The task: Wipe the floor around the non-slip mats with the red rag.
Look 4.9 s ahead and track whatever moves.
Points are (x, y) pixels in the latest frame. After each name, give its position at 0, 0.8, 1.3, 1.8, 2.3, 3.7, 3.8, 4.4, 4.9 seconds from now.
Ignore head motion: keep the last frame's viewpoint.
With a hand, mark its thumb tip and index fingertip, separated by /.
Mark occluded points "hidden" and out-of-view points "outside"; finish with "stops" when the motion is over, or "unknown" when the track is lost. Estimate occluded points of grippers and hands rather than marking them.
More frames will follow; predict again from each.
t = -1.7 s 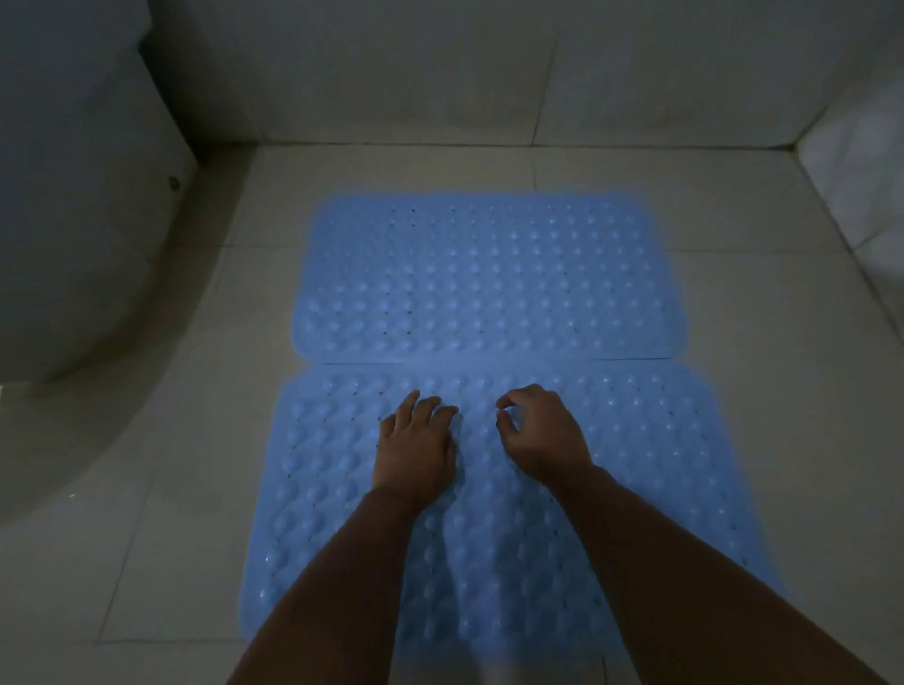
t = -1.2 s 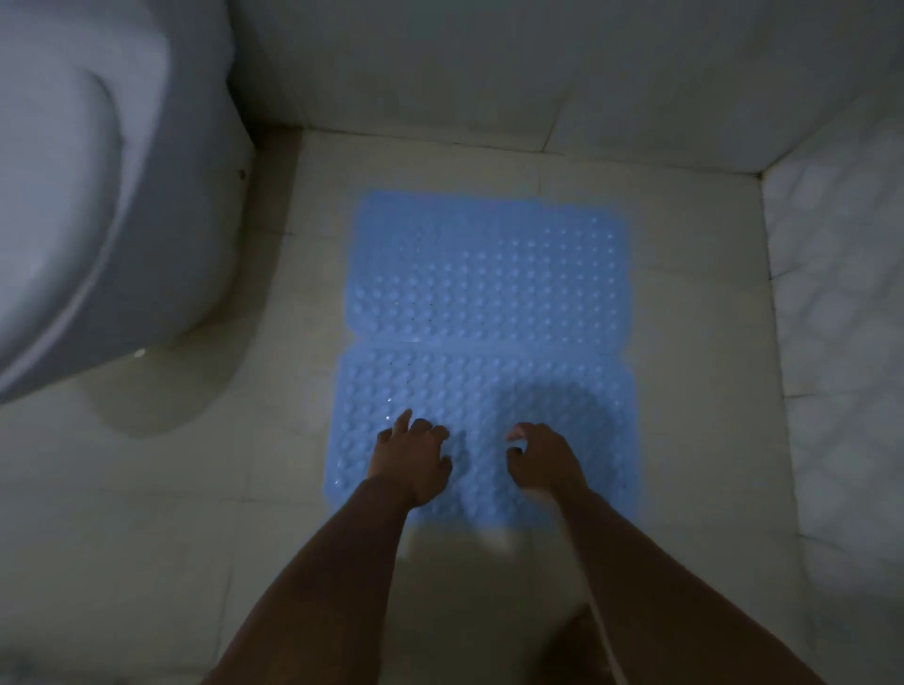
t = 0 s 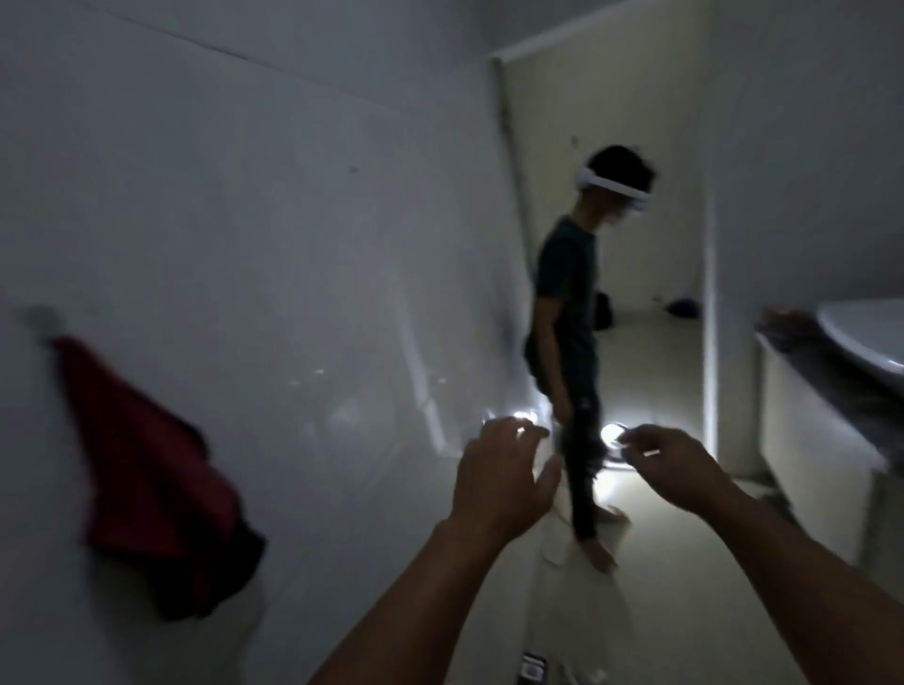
red rag with black trim: (158, 487) (133, 453) (499, 421) outside outside outside outside outside outside
left hand: (561, 458)/(549, 434) (62, 411)/(12, 361) (444, 363)/(476, 389) outside outside outside outside outside outside
right hand: (625, 463)/(618, 455) (136, 394)/(149, 406) (575, 337)/(572, 325) outside unknown

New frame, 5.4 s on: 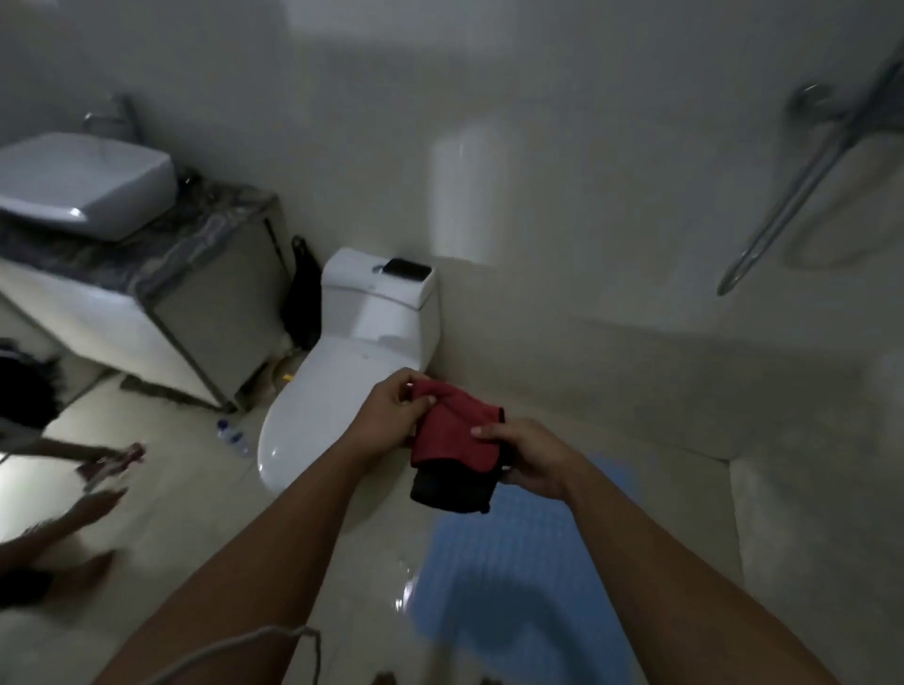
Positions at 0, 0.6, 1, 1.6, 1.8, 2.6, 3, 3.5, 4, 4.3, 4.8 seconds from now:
red rag with black trim: (456, 445) (445, 578) (423, 547) (384, 602) (413, 537) (419, 547) (424, 483) (430, 512) (434, 460) (437, 450) (442, 430)
left hand: (431, 399)/(435, 395) (412, 596)/(410, 593) (397, 614)/(387, 607) (370, 632)/(360, 619) (385, 627)/(374, 609) (391, 601)/(384, 588) (417, 548)/(409, 535) (431, 555)/(409, 539) (445, 514)/(433, 502) (459, 480)/(445, 461) (457, 474)/(446, 460)
right hand: (468, 438)/(466, 428) (448, 560)/(443, 571) (420, 541)/(422, 554) (402, 617)/(384, 609) (418, 557)/(412, 544) (424, 569)/(424, 551) (419, 494)/(423, 482) (432, 532)/(435, 520) (429, 469)/(431, 455) (435, 458)/(434, 447) (443, 442)/(442, 428)

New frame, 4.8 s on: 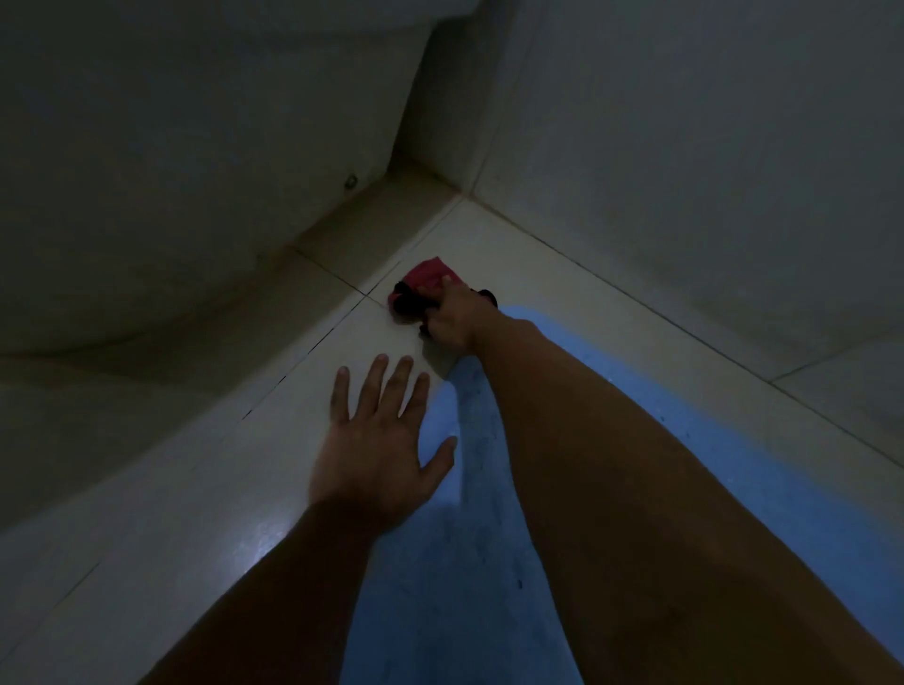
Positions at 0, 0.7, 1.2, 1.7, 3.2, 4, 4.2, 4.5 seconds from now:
red rag with black trim: (431, 291) (578, 315) (624, 346) (626, 347) outside outside outside outside
left hand: (454, 434)/(422, 376) (455, 437)/(421, 384) (461, 435)/(426, 369) (610, 479)/(587, 413) (650, 526)/(609, 441) (673, 575)/(626, 450) (667, 579)/(629, 470) (709, 628)/(712, 561)
right hand: (424, 324)/(433, 288) (565, 316)/(573, 331) (596, 358)/(614, 334) (587, 364)/(613, 334) outside outside outside outside

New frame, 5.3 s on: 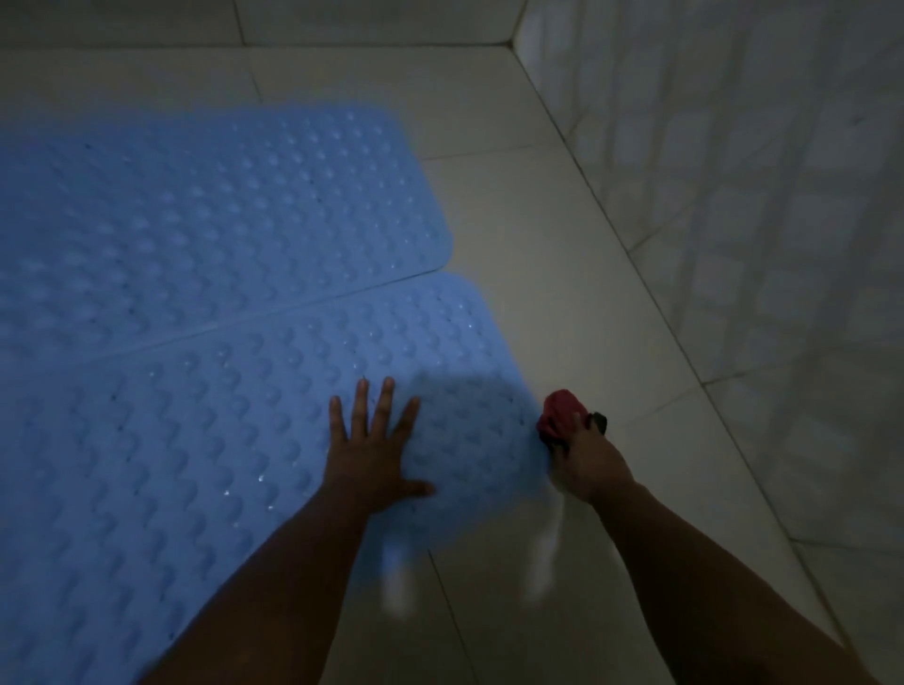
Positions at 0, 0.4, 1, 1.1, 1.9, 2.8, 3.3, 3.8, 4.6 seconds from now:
red rag with black trim: (566, 421) (565, 508) (411, 584) (371, 613) outside outside outside outside hidden
left hand: (431, 489)/(405, 404) (346, 522)/(319, 485) (296, 612)/(267, 540) (255, 633)/(245, 559) outside outside (5, 557)/outside (7, 574)/outside unknown
right hand: (555, 443)/(550, 422) (549, 538)/(548, 506) (405, 636)/(398, 583) (372, 669)/(355, 615) outside outside outside outside unknown

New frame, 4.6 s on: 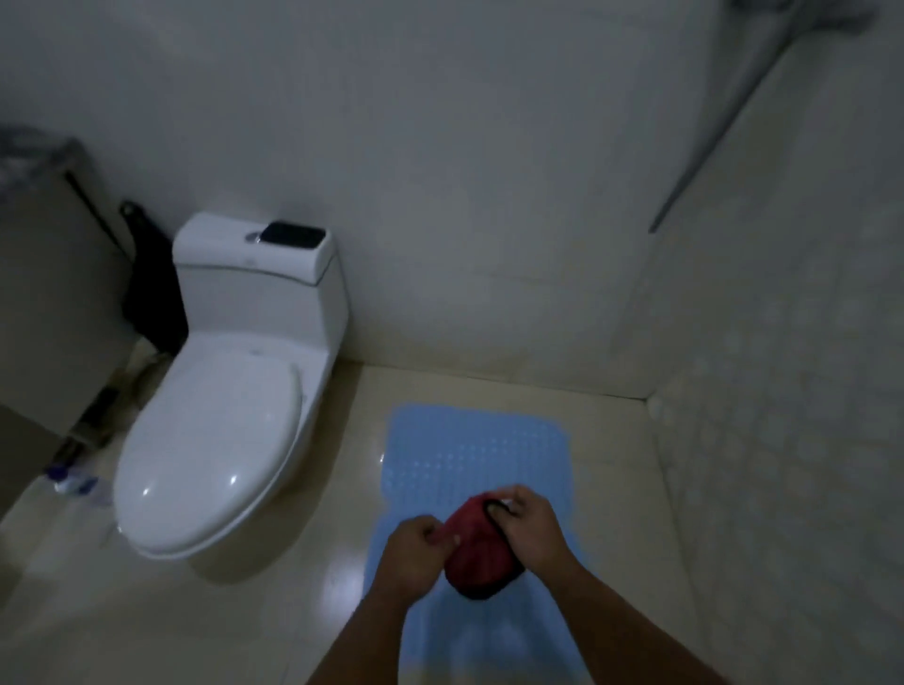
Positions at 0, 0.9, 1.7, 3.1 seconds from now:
red rag with black trim: (480, 547) (738, 427) (738, 398) hidden
left hand: (454, 550)/(441, 562) (720, 337)/(710, 353) (774, 314)/(728, 322) unknown
right hand: (493, 520)/(488, 516) (770, 312)/(729, 333) (773, 291)/(764, 291) unknown

